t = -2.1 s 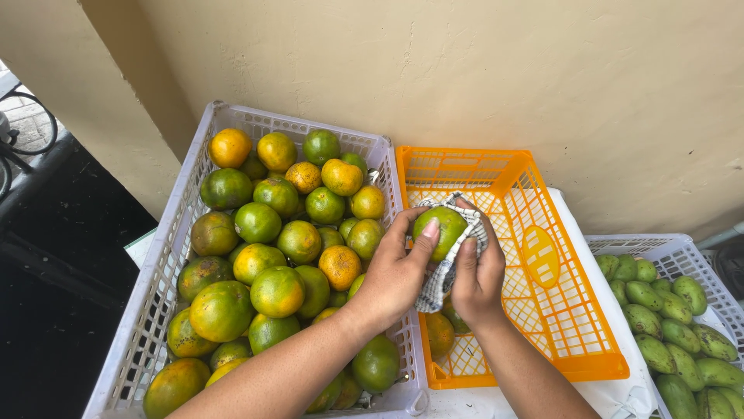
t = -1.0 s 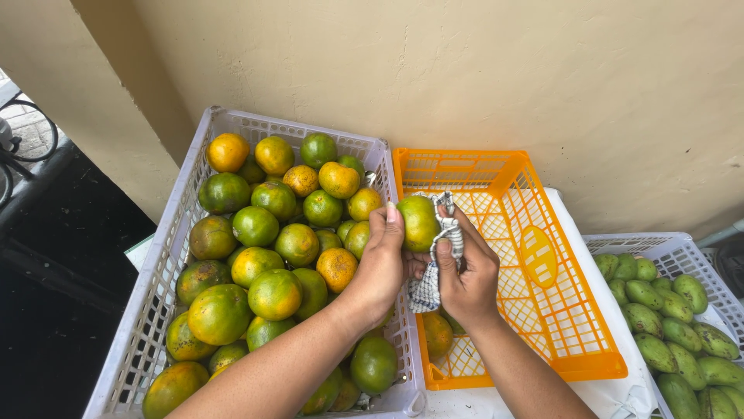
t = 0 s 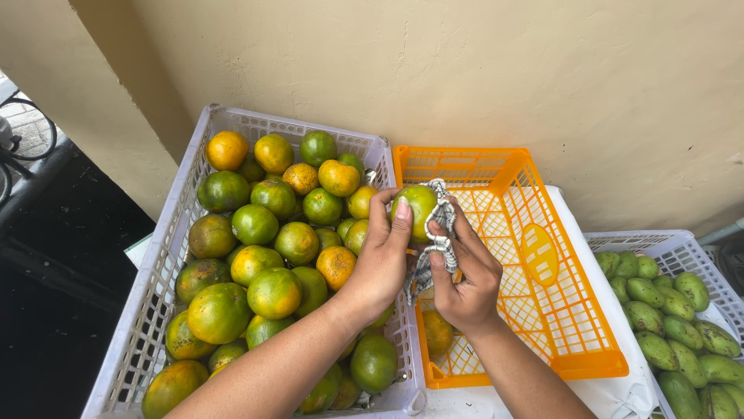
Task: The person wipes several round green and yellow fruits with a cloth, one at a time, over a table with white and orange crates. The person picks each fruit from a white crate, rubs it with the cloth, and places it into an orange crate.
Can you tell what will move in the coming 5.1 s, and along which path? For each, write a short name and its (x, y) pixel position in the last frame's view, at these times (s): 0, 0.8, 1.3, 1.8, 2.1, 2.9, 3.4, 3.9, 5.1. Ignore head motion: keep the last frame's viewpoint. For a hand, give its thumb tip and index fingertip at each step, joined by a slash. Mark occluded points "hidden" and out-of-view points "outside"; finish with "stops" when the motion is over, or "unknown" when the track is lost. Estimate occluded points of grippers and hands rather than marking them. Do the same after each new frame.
green citrus fruit: (415, 212) (439, 236) (434, 247) (437, 252) (439, 242) (437, 236) (435, 244) (427, 233) (436, 251)
checkered cloth: (434, 239) (451, 256) (450, 259) (452, 261) (451, 261) (452, 267) (448, 258) (441, 249) (452, 265)
left hand: (395, 203)/(402, 194) (405, 214)/(430, 220) (410, 214)/(433, 235) (425, 221)/(431, 228) (446, 236)/(432, 221) (436, 223)/(429, 221) (430, 225)/(433, 206) (424, 220)/(429, 211) (410, 215)/(433, 232)
right hand: (436, 249)/(432, 218) (446, 250)/(454, 204) (444, 267)/(450, 212) (475, 237)/(446, 215) (480, 237)/(452, 211) (484, 238)/(462, 213) (475, 237)/(450, 208) (434, 246)/(438, 203) (474, 237)/(443, 215)

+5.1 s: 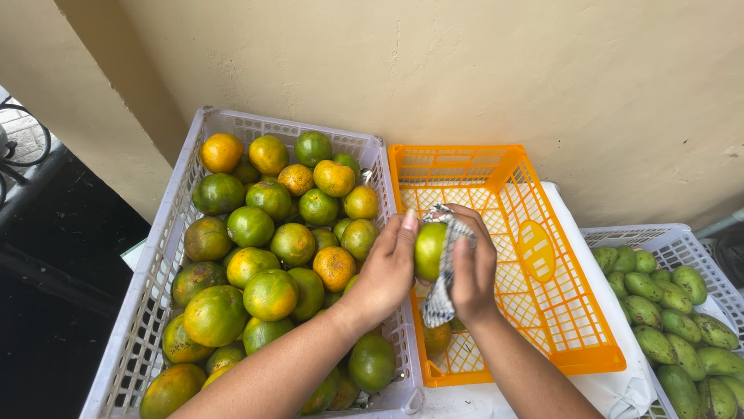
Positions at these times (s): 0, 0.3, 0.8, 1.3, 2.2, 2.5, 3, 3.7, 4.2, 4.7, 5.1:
green citrus fruit: (432, 249) (428, 249) (436, 231) (425, 242) (438, 231) (430, 230) (432, 250) (431, 256) (422, 239) (423, 228) (433, 247)
checkered cloth: (448, 263) (442, 254) (456, 254) (445, 250) (449, 257) (448, 251) (449, 263) (445, 254) (436, 253) (441, 253) (447, 254)
left hand: (406, 213)/(430, 230) (396, 212)/(412, 240) (423, 221)/(415, 216) (428, 225)/(428, 211) (425, 229)/(425, 210) (426, 227)/(420, 206) (442, 239)/(445, 216) (430, 229)/(441, 232) (405, 198)/(419, 230) (412, 219)/(418, 205) (413, 229)/(438, 222)
right hand: (469, 234)/(439, 212) (450, 240)/(439, 215) (489, 224)/(460, 242) (465, 230)/(443, 215) (480, 233)/(462, 203) (472, 225)/(446, 208) (471, 229)/(436, 216) (463, 227)/(434, 218) (425, 250)/(434, 209) (454, 234)/(444, 204) (463, 234)/(445, 199)

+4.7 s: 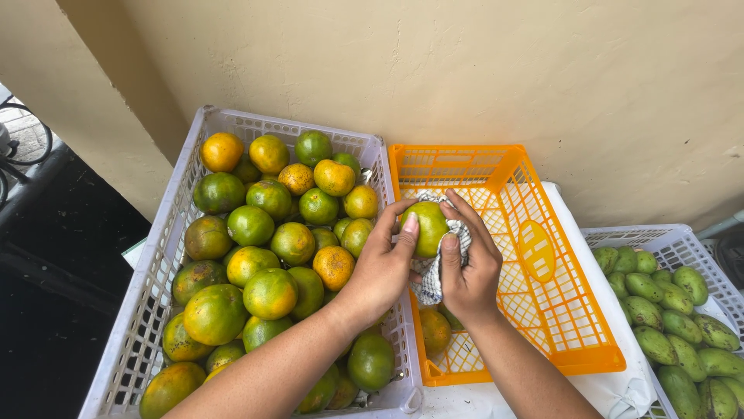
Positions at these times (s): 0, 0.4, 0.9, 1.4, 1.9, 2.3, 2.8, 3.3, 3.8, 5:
green citrus fruit: (423, 228) (433, 247) (432, 235) (429, 250) (428, 245) (433, 242) (426, 235) (426, 246) (434, 248) (425, 235)
checkered cloth: (441, 254) (447, 254) (449, 249) (442, 252) (449, 264) (449, 266) (435, 250) (447, 254) (450, 256) (446, 250)
left hand: (412, 219)/(418, 205) (413, 229)/(438, 222) (428, 223)/(431, 221) (435, 238)/(435, 226) (395, 219)/(429, 238) (421, 219)/(436, 235) (416, 220)/(428, 218) (405, 217)/(424, 229) (421, 228)/(433, 229) (410, 196)/(428, 231)
right hand: (454, 234)/(444, 204) (462, 234)/(445, 199) (464, 230)/(454, 212) (454, 237)/(432, 224) (457, 237)/(427, 225) (476, 235)/(438, 215) (436, 242)/(435, 211) (433, 265)/(433, 214) (468, 221)/(436, 223) (414, 269)/(446, 203)

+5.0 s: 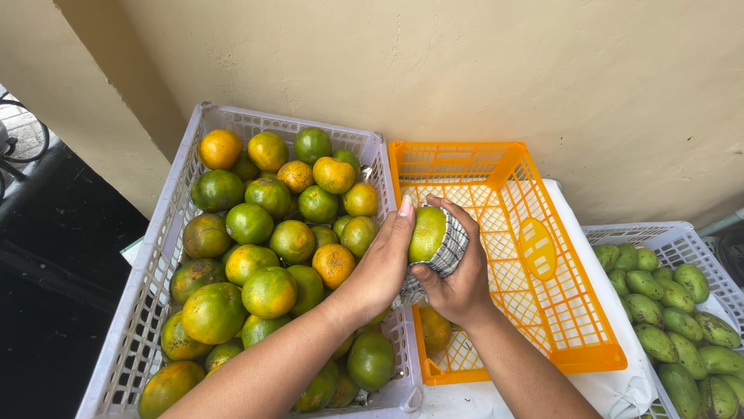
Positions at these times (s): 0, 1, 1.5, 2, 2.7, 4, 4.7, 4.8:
green citrus fruit: (425, 233) (441, 244) (437, 240) (430, 239) (425, 235) (437, 249) hidden hidden
checkered cloth: (446, 248) (459, 266) (454, 258) (452, 259) (442, 253) (455, 260) (427, 253) (425, 253)
left hand: (410, 194)/(428, 229) (412, 222)/(437, 219) (431, 227)/(438, 220) (437, 224)/(426, 225) (414, 210)/(418, 215) (454, 249)/(460, 222) (404, 208)/(426, 207) (412, 216)/(432, 207)
right hand: (414, 267)/(447, 201) (485, 239)/(451, 207) (475, 224)/(450, 207) (470, 231)/(444, 201) (439, 247)/(436, 200) (468, 216)/(433, 199) (451, 265)/(421, 215) (436, 251)/(424, 211)

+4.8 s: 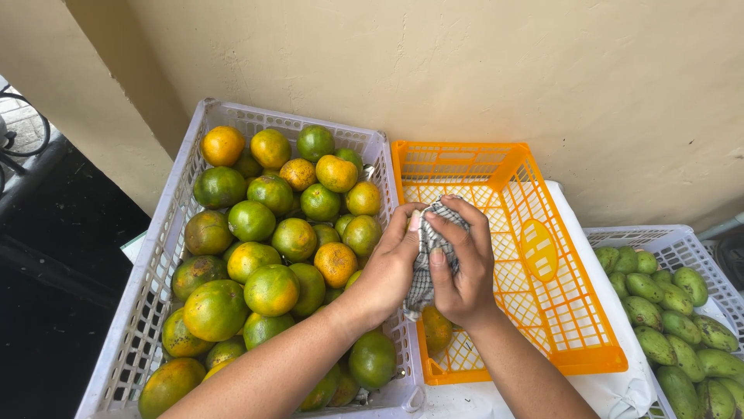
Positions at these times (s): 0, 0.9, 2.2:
left hand: (416, 215)/(436, 207) (407, 188)/(440, 205) (426, 213)/(411, 208)
right hand: (440, 251)/(428, 211) (449, 249)/(447, 196) (436, 244)/(431, 195)

